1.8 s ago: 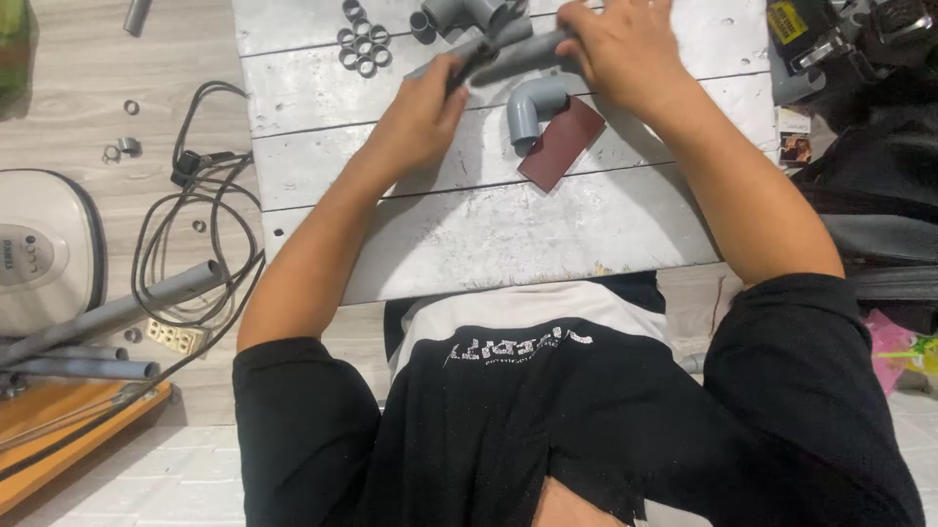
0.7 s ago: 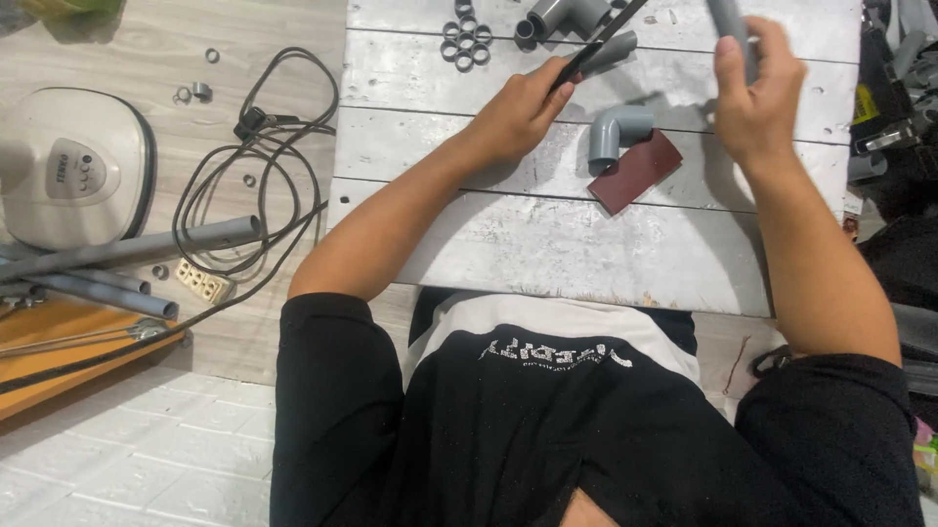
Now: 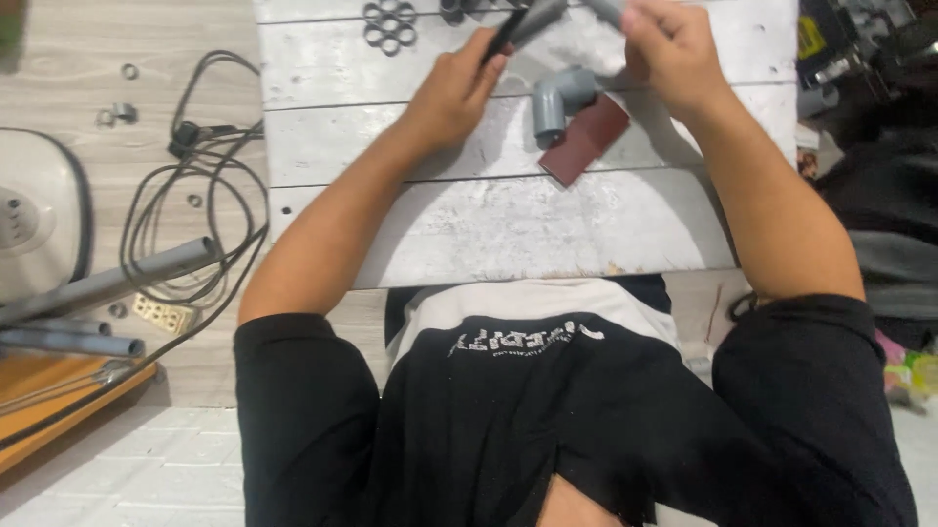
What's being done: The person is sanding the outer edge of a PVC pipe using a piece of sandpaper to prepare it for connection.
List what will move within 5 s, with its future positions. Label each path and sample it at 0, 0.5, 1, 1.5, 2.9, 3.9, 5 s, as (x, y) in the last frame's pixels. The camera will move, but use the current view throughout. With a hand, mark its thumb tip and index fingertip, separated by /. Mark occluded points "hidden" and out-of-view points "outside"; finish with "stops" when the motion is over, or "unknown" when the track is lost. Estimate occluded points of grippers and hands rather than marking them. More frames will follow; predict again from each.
short gray PVC pipe with notched end: (613, 12) outside outside outside (622, 26) (644, 10) (613, 34)
long metal file with black handle: (511, 28) (525, 17) outside outside (545, 12) (555, 7) (544, 15)
left hand: (502, 59)/(510, 46) (508, 54)/(519, 48) (510, 59)/(513, 65) (511, 58)/(517, 61) (512, 62)/(515, 68) (511, 66)/(511, 64) (504, 66)/(508, 60)
right hand: (630, 21)/(624, 45) outside (644, 18)/outside (638, 16)/outside (635, 43)/(625, 1) (646, 18)/outside (615, 50)/(602, 5)

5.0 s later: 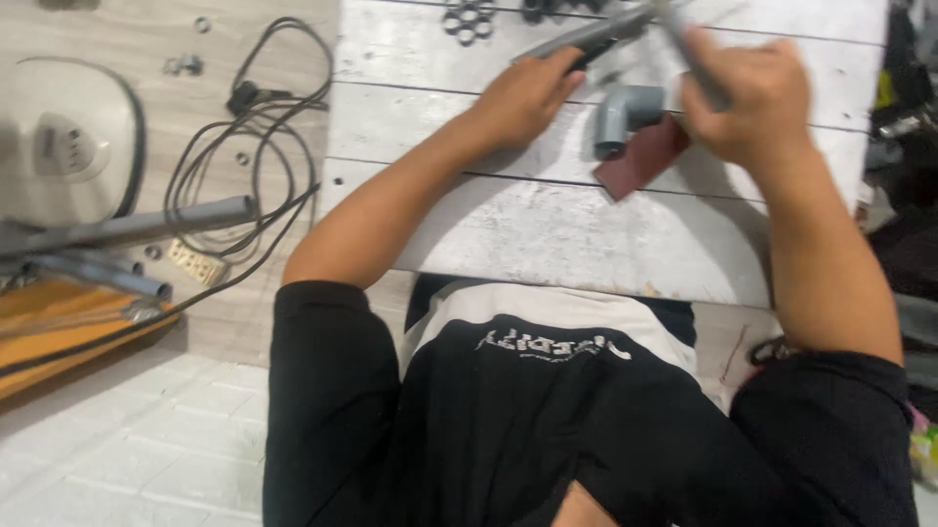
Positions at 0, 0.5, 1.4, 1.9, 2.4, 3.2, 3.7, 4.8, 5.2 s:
short gray PVC pipe with notched end: (695, 59) (681, 66) (725, 31) (696, 40) (703, 35) (705, 42) (742, 20) (727, 30) (712, 35)
right hand: (693, 75)/(690, 28) (675, 79)/(676, 34) (729, 51)/(738, 1) (709, 61)/(712, 17) (721, 54)/(718, 15) (711, 59)/(713, 15) (751, 28)/outside (737, 40)/(738, 2) (725, 44)/(724, 8)

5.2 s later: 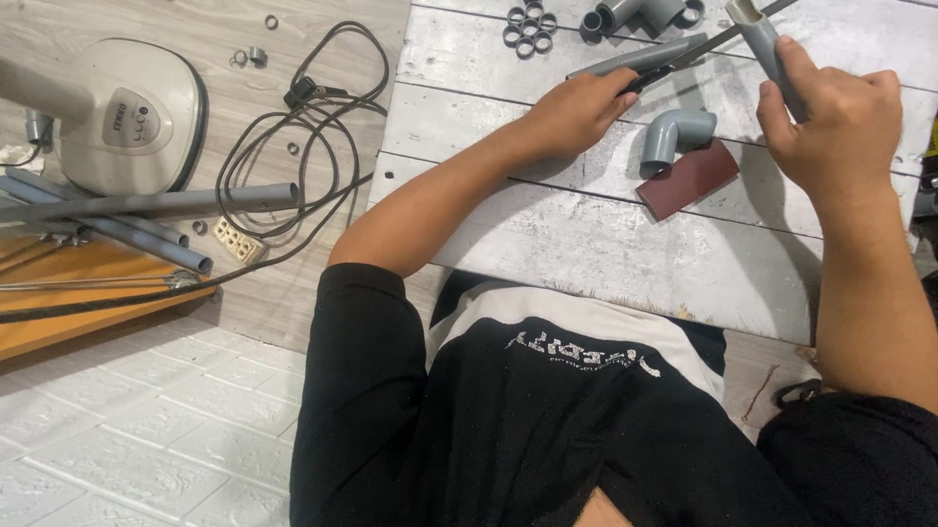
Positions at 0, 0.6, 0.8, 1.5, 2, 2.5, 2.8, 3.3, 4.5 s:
short gray PVC pipe with notched end: (774, 62) (772, 62) (767, 64) (765, 64) (745, 84) (760, 78) (738, 89) (732, 90) (526, 454)
long metal file with black handle: (701, 48) (699, 52) (698, 52) (697, 51) (696, 53) (705, 52) (700, 52) (704, 50) (681, 52)
right hand: (786, 72)/(789, 36) (779, 80)/(784, 40) (775, 81)/(778, 44) (773, 82)/(777, 43) (752, 91)/(756, 55) (764, 83)/(768, 53) (742, 106)/(745, 66) (736, 108)/(738, 66) (627, 297)/(615, 313)

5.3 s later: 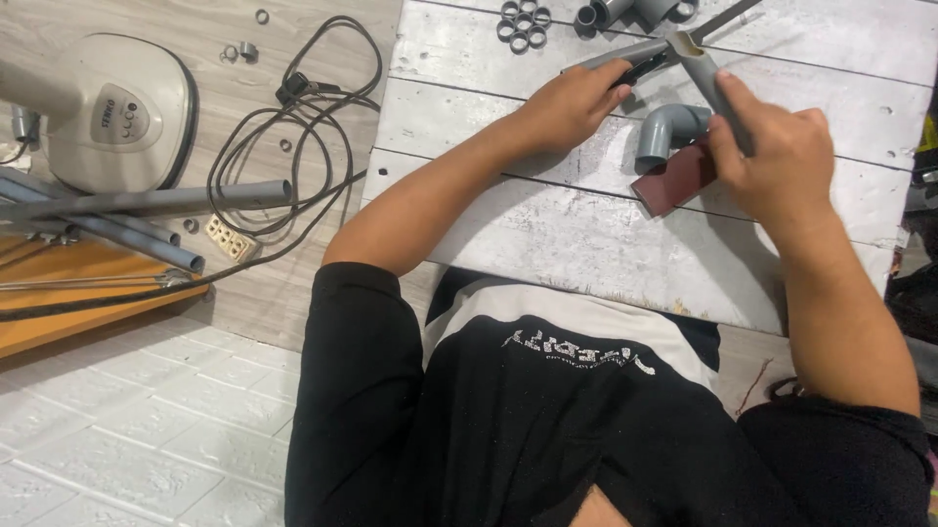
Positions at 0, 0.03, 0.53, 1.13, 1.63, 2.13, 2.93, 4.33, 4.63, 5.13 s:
right hand: (726, 112)/(730, 69) (729, 108)/(734, 66) (737, 115)/(743, 61) (723, 125)/(733, 66) (718, 128)/(729, 68) (716, 131)/(727, 71) (716, 132)/(727, 73) (710, 133)/(723, 71) (707, 138)/(719, 75) (706, 141)/(721, 79)

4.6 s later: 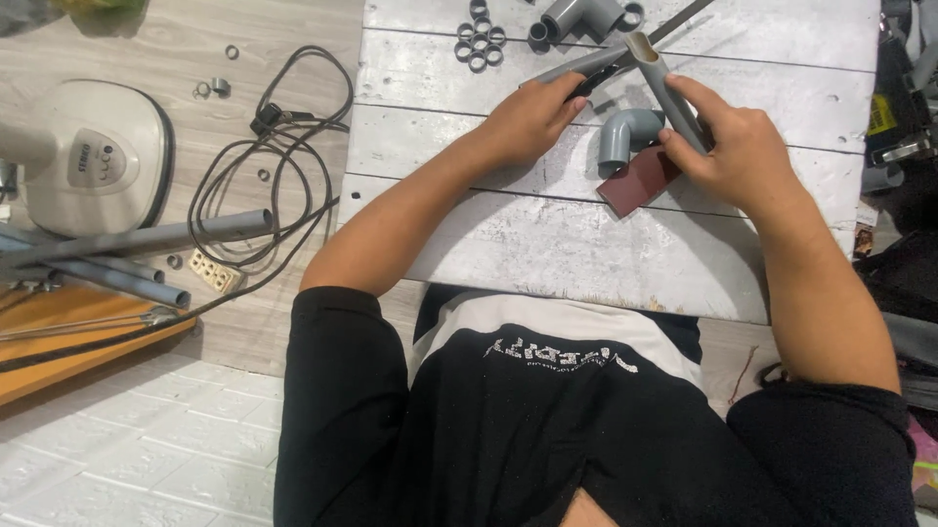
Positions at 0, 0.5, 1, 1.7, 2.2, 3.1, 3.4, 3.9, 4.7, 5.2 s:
short gray PVC pipe with notched end: (670, 97) (672, 100) (674, 101) (685, 92) (693, 88) (686, 89) stops
long metal file with black handle: (638, 50) (644, 51) (647, 51) (650, 47) (656, 48) (651, 51) (649, 52) (651, 52) (637, 52) (637, 52)
right hand: (666, 137)/(671, 76) (665, 140)/(672, 80) (676, 131)/(680, 76) (692, 115)/(689, 67) (691, 106)/(698, 62) (692, 115)/(693, 64) (685, 120)/(689, 68) (677, 128)/(688, 68) stops

